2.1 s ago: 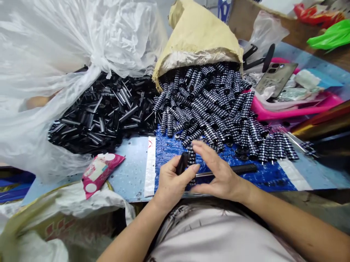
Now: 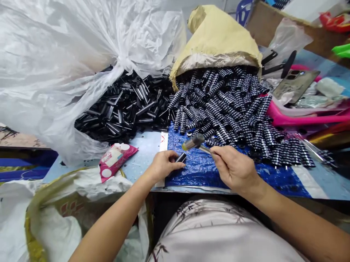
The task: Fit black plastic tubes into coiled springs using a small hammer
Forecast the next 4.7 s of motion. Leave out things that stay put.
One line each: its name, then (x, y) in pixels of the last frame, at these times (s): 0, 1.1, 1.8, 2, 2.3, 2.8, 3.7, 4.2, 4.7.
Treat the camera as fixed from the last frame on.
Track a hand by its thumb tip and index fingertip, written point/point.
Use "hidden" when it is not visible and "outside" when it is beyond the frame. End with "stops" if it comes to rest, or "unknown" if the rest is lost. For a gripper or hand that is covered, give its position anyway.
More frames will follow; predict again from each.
small hammer with black grip: (216, 154) (224, 163) (226, 158) stops
black plastic tube: hidden hidden (156, 127) (154, 132) (170, 147) (166, 143) (192, 152) (197, 156) (199, 161)
black-and-white coiled piece: hidden hidden hidden hidden hidden (257, 136) (230, 155) (207, 159) (205, 163)
left hand: (185, 165)/(180, 161) (148, 200)/(148, 191) (159, 128)/(157, 131) (163, 135)/(162, 136) (169, 150)/(170, 148) (173, 142)/(164, 139) (208, 152)/(201, 153) (210, 156)/(205, 162) (205, 154)/(207, 154)
right hand: (212, 159)/(205, 155) (209, 162)/(207, 159) (258, 138)/(255, 135) (256, 134)/(262, 129) (242, 138)/(250, 130) (254, 134)/(255, 124) (233, 131)/(213, 140) (207, 178)/(216, 140) (202, 177)/(211, 148)

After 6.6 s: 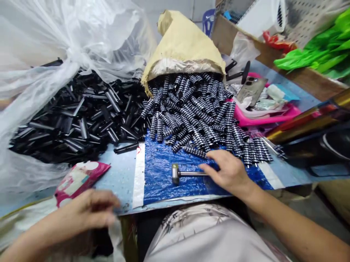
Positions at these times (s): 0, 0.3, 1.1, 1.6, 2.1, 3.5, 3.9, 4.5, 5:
small hammer with black grip: (208, 174) (210, 175) (210, 175) (210, 175) (210, 175) (174, 189) (202, 181) (213, 178) (213, 178)
black plastic tube: (126, 148) (127, 150) (158, 173) (185, 162) (175, 167) (158, 172) (124, 205) hidden hidden
black-and-white coiled piece: hidden (199, 142) (204, 172) (193, 159) (186, 178) (157, 176) (124, 208) hidden hidden
right hand: (202, 164)/(206, 156) (198, 145)/(203, 135) (199, 143)/(192, 155) (198, 148)/(186, 145) (184, 198)/(191, 161) (170, 192)/(165, 188) (189, 186)/(186, 181) (207, 151)/(213, 148) (217, 151)/(215, 143)

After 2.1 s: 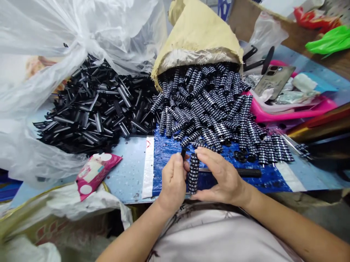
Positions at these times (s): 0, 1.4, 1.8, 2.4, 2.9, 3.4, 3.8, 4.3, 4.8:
small hammer with black grip: (221, 172) (181, 183) (211, 177) (223, 175) stops
black plastic tube: (183, 162) (163, 167) (131, 195) hidden hidden hidden hidden hidden hidden
black-and-white coiled piece: (194, 173) (164, 169) (133, 196) hidden hidden hidden hidden hidden hidden
black plastic tube: hidden hidden hidden hidden (132, 128) (168, 166) (186, 158) (180, 161) (185, 168)
black-and-white coiled piece: hidden hidden hidden hidden (222, 143) (206, 164) (202, 160) (191, 168) (189, 170)
left hand: (181, 154)/(189, 166) (172, 173)/(164, 168) (137, 200)/(131, 194) (140, 129)/(143, 128) (139, 132)/(138, 131) (169, 164)/(163, 162) (200, 161)/(192, 157) (182, 155)/(186, 169) (188, 161)/(187, 159)
right hand: (191, 192)/(200, 156) (177, 185)/(173, 181) (196, 180)/(193, 176) (216, 147)/(223, 144) (227, 147)/(226, 139) (204, 145)/(194, 154) (205, 143)/(191, 149) (189, 189)/(198, 150) (190, 190)/(197, 154)

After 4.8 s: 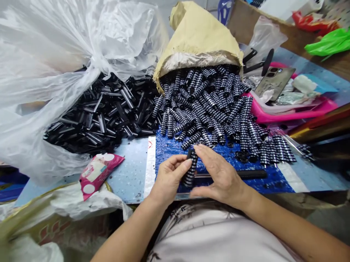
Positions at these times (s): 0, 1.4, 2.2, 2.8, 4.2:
small hammer with black grip: (227, 175) (218, 175) (214, 171) stops
black plastic tube: (187, 167) (105, 246) hidden hidden hidden
black-and-white coiled piece: (191, 170) (106, 248) hidden hidden hidden
black plastic tube: (147, 132) (147, 132) (156, 147) (161, 159) (186, 165)
black-and-white coiled piece: hidden hidden (207, 104) (213, 137) (191, 168)
left hand: (190, 161)/(189, 159) (134, 195)/(136, 186) (158, 148)/(155, 156) (165, 151)/(168, 155) (187, 156)/(192, 160)
right hand: (192, 189)/(199, 153) (202, 178)/(200, 175) (203, 118)/(205, 113) (214, 138)/(213, 134) (192, 179)/(197, 154)

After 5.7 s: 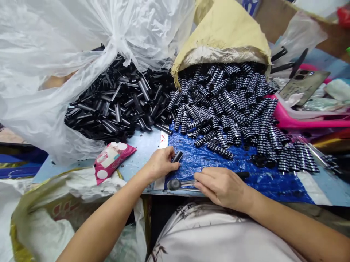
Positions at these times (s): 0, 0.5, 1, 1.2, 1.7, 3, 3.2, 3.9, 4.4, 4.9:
small hammer with black grip: (208, 181) (226, 178) (229, 178) (229, 178) (229, 178) (229, 178) (229, 178) (211, 164) (211, 156) (228, 169)
black plastic tube: (163, 129) (162, 130) (146, 144) (127, 168) (175, 171) (195, 165) (192, 164) (174, 159) (176, 157) (128, 245)
black-and-white coiled piece: hidden hidden hidden hidden (207, 172) (201, 167) (196, 166) (172, 162) (175, 161) (127, 247)
left hand: (176, 167)/(169, 162) (158, 139)/(161, 135) (152, 147)/(150, 156) (133, 155)/(132, 159) (177, 169)/(181, 173) (200, 157)/(202, 158) (195, 157)/(194, 156) (182, 166)/(175, 162) (183, 166)/(174, 161) (141, 196)/(143, 191)
right hand: (197, 184)/(196, 182) (203, 166)/(201, 161) (170, 126)/(175, 131) (169, 129)/(175, 132) (199, 150)/(193, 159) (199, 184)/(207, 152) (204, 193)/(209, 153) (200, 165)/(194, 160) (204, 163)/(197, 157) (211, 168)/(209, 162)

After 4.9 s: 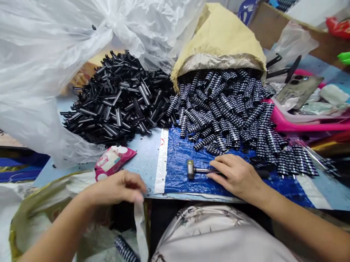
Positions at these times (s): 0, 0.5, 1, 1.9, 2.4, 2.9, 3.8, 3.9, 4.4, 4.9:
small hammer with black grip: (227, 172) (226, 172) (226, 172) (226, 172) (226, 172) (226, 172) (226, 172) (226, 172) (221, 167) (204, 182)
black plastic tube: hidden hidden (144, 126) (133, 126) (177, 155) (190, 148) (195, 163) (195, 162) (179, 161) (179, 162)
black-and-white coiled piece: hidden (182, 127) (195, 155) (219, 160) (216, 159) (214, 151) (199, 168) (199, 168) (176, 165) (177, 165)
left hand: (141, 199)/(143, 194) (140, 131)/(140, 136) (143, 127)/(142, 130) (136, 125)/(135, 122) (176, 156)/(178, 153) (202, 148)/(196, 144) (199, 155)/(198, 155) (201, 158)/(199, 156) (181, 168)/(178, 164) (185, 170)/(175, 164)
right hand: (210, 171)/(208, 164) (181, 137)/(175, 117) (200, 151)/(189, 139) (219, 145)/(207, 153) (213, 139)/(200, 147) (219, 131)/(201, 140) (195, 183)/(204, 151) (195, 184)/(204, 150) (221, 172)/(214, 166) (201, 185)/(193, 181)

